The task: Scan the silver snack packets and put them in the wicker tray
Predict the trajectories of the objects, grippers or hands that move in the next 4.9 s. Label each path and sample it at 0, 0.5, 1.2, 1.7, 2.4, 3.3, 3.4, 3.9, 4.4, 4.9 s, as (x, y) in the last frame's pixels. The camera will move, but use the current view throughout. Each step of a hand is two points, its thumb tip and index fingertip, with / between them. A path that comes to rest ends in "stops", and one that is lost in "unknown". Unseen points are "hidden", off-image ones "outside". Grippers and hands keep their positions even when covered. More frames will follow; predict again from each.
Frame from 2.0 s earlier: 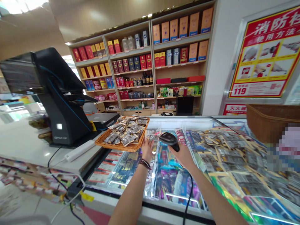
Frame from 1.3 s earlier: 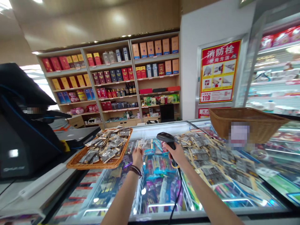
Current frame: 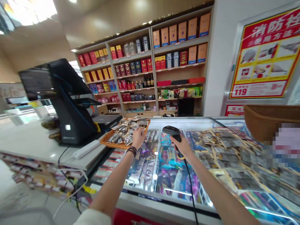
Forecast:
black handheld barcode scanner: (173, 133) (171, 137) (172, 137) (175, 137) (171, 140) (186, 134) (192, 133) (223, 135) (201, 133) (169, 133)
silver snack packet: hidden (124, 131) (131, 128) (157, 135) (155, 135) (159, 135) (164, 135) (204, 134) hidden hidden
left hand: (143, 134)/(145, 130) (137, 138)/(130, 132) (134, 130)/(130, 127) (162, 137)/(158, 133) (157, 137)/(155, 134) (161, 137)/(159, 136) (167, 137)/(166, 135) (210, 140)/(210, 141) (190, 145)/(192, 149) (136, 133)/(135, 129)
right hand: (169, 136)/(173, 140) (167, 140)/(171, 146) (168, 140)/(172, 146) (171, 140)/(175, 145) (170, 145)/(172, 150) (182, 137)/(186, 142) (188, 135)/(192, 141) (218, 137)/(221, 142) (197, 136)/(201, 142) (166, 136)/(170, 142)

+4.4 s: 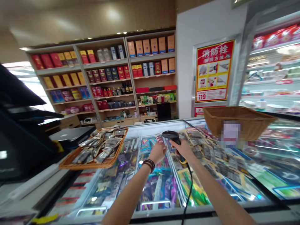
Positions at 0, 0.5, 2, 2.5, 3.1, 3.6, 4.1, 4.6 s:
black handheld barcode scanner: (172, 137) (145, 141) (152, 143) (146, 150) (146, 149) (165, 139) (203, 135) (163, 136)
silver snack packet: hidden (106, 141) (131, 145) (130, 144) (131, 145) (141, 142) (182, 137) hidden
left hand: (166, 149)/(168, 153) (110, 146)/(109, 142) (134, 146)/(132, 147) (131, 149)/(129, 146) (132, 149)/(130, 146) (143, 143)/(142, 144) (179, 138)/(179, 136) (141, 146)/(145, 144)
right hand: (170, 140)/(174, 145) (142, 145)/(146, 150) (148, 147)/(153, 152) (144, 155)/(148, 159) (144, 154)/(148, 158) (163, 141)/(167, 147) (198, 137)/(203, 144) (159, 139)/(165, 144)

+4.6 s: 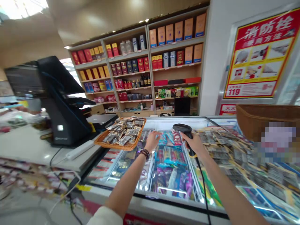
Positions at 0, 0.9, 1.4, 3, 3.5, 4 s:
black handheld barcode scanner: (184, 130) (160, 137) (159, 138) (161, 141) (185, 132) (238, 134)
silver snack packet: hidden (122, 133) hidden (147, 136) (156, 133) hidden
left hand: (159, 137)/(163, 136) (125, 141)/(124, 136) unknown
right hand: (179, 132)/(184, 138) (157, 141)/(161, 147) (157, 142)/(160, 146) (159, 145)/(164, 151) (181, 134)/(186, 140) (229, 135)/(235, 145)

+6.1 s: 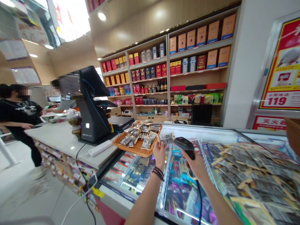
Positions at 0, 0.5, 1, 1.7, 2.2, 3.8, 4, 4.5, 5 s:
black handheld barcode scanner: (186, 146) (184, 148) (181, 149) (184, 148) (242, 149) (180, 147) (181, 147) (186, 150) (180, 151)
silver snack packet: (167, 138) (165, 142) (164, 143) (165, 144) (199, 141) hidden hidden hidden hidden
silver snack packet: hidden hidden hidden hidden hidden (145, 137) (148, 132) (166, 144) (164, 142)
left hand: (164, 141)/(163, 142) (164, 147)/(162, 146) (163, 147)/(162, 147) (165, 146)/(164, 147) (194, 141)/(195, 141) (148, 146)/(146, 141) (149, 138)/(148, 135) (169, 149)/(166, 145) (169, 150)/(165, 144)
right hand: (182, 150)/(185, 157) (181, 153)/(185, 159) (178, 155)/(182, 159) (181, 152)/(185, 158) (236, 151)/(239, 162) (176, 150)/(180, 158) (177, 151)/(180, 158) (182, 153)/(186, 160) (176, 156)/(181, 165)

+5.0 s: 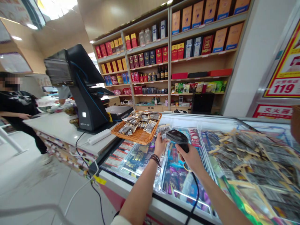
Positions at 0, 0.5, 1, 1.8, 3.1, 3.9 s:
black handheld barcode scanner: (179, 138) (179, 139) (205, 132) outside (187, 135) (191, 135)
silver snack packet: (163, 130) (163, 131) (169, 132) (240, 135) hidden hidden
silver snack packet: hidden hidden hidden hidden (131, 127) (167, 132)
left hand: (168, 138)/(164, 132) (168, 137)/(164, 131) (171, 137)/(168, 132) (243, 143)/(247, 144) (133, 131)/(129, 127) (171, 133)/(166, 131)
right hand: (175, 144)/(180, 152) (175, 144)/(179, 152) (200, 134)/(203, 142) (285, 147)/(290, 160) (182, 137)/(185, 145) (186, 137)/(189, 144)

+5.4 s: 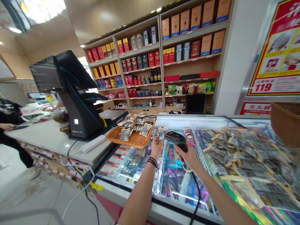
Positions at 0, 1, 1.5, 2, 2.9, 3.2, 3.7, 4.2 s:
black handheld barcode scanner: (177, 140) (205, 133) (198, 134) (192, 135) (180, 137) (186, 136) (181, 139) (180, 140)
silver snack packet: (160, 134) (169, 132) (228, 133) hidden hidden hidden hidden hidden
silver snack packet: (125, 134) (125, 134) (125, 134) (125, 134) (132, 124) (165, 133) (160, 132) (159, 132)
left hand: (165, 140)/(160, 138) (174, 135)/(171, 134) (225, 132)/(224, 126) (163, 134)/(166, 132) (137, 127)/(133, 125) (172, 136)/(166, 131) (163, 134)/(163, 134) (161, 134)/(161, 132)
right hand: (173, 144)/(178, 153) (199, 137)/(204, 144) unknown

